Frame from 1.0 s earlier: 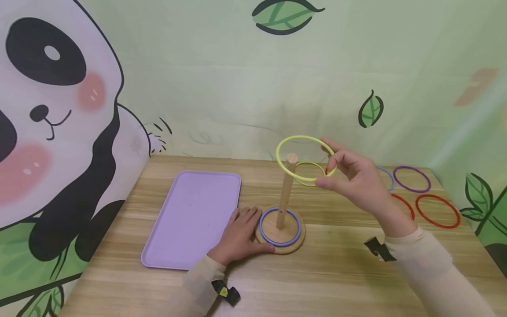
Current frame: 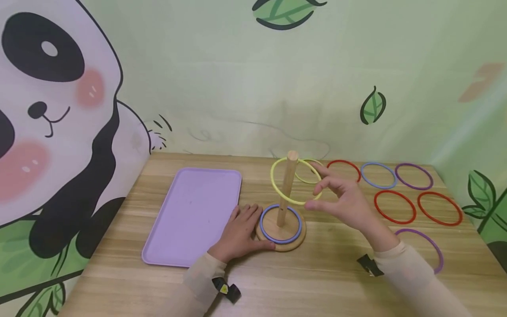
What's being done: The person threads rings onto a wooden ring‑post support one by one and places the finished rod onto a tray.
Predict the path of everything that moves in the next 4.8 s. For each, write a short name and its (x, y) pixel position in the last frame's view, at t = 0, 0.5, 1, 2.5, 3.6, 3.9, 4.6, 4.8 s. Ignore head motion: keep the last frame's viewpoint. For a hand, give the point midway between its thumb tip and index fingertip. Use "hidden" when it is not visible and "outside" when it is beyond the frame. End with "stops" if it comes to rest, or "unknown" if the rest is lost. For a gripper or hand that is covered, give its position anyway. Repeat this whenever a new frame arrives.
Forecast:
yellow-green plastic ring: (297, 181) (291, 193) (288, 200) (285, 216) (281, 222) stops
right hand: (305, 198) (299, 208) (295, 214) (289, 227) (286, 231) (284, 230) (290, 221) (300, 217)

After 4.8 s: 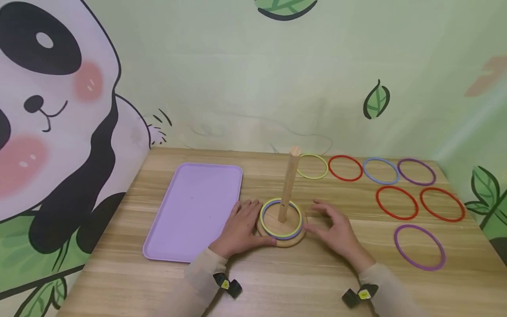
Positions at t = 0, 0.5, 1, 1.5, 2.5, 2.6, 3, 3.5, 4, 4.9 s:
red plastic ring: (397, 203) (397, 203) (397, 203) (392, 200) (367, 188) (366, 186) (364, 175) (361, 169) (361, 163) (362, 155)
right hand: (301, 213) (341, 212) (385, 206) (378, 210) (360, 199) (360, 197) (361, 189) (360, 184) (361, 178) (361, 171)

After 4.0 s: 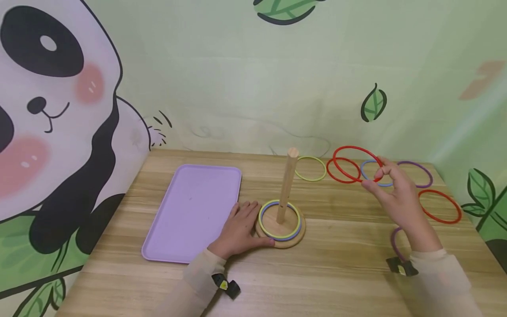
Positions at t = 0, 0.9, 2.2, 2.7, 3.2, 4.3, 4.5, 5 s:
red plastic ring: (358, 165) (358, 156) (355, 146) (352, 141) (347, 142) (315, 146) (311, 149) (304, 159)
right hand: (359, 180) (359, 172) (356, 164) (353, 161) (350, 160) (324, 164) (321, 167) (313, 175)

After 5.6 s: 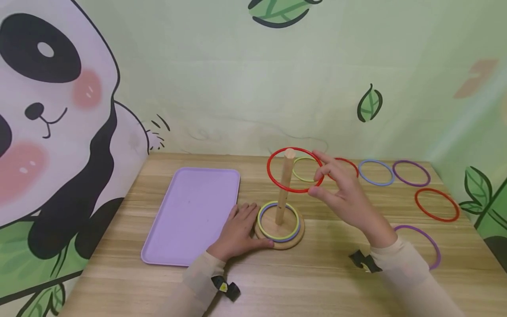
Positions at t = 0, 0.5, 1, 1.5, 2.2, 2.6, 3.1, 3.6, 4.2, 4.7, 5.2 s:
red plastic ring: (295, 170) (289, 179) (285, 189) (283, 198) (282, 207) (281, 209) (280, 215) stops
right hand: (304, 185) (297, 196) (291, 205) (287, 211) (287, 217) (285, 217) (284, 220) (282, 222) (283, 220) (306, 214) (339, 214)

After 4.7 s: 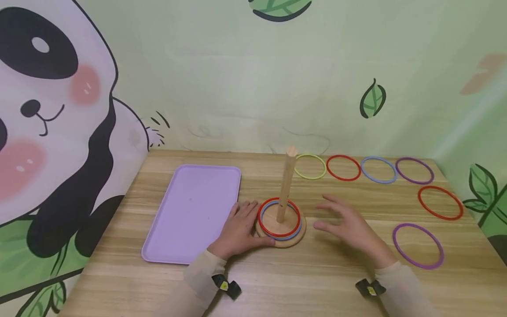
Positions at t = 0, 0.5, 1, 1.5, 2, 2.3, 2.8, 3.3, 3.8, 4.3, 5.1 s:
purple plastic ring: (418, 246) (418, 246) (418, 246) (418, 245) (417, 239) (413, 230) (409, 214) (403, 204) (395, 197) (390, 187) (381, 170)
right hand: (307, 212) (341, 213) (381, 227) (413, 249) (408, 248) (404, 239) (400, 226) (397, 216) (389, 208) (387, 200) (379, 185)

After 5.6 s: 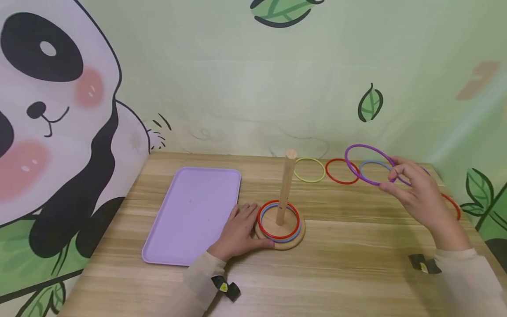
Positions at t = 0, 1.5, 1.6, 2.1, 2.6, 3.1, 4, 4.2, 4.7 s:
purple plastic ring: (371, 166) (343, 148) (340, 146) (324, 149) (304, 156) (297, 168) (289, 184) (288, 187) (286, 189)
right hand: (371, 181) (348, 168) (346, 167) (335, 169) (318, 176) (309, 187) (301, 203) (300, 204) (297, 207)

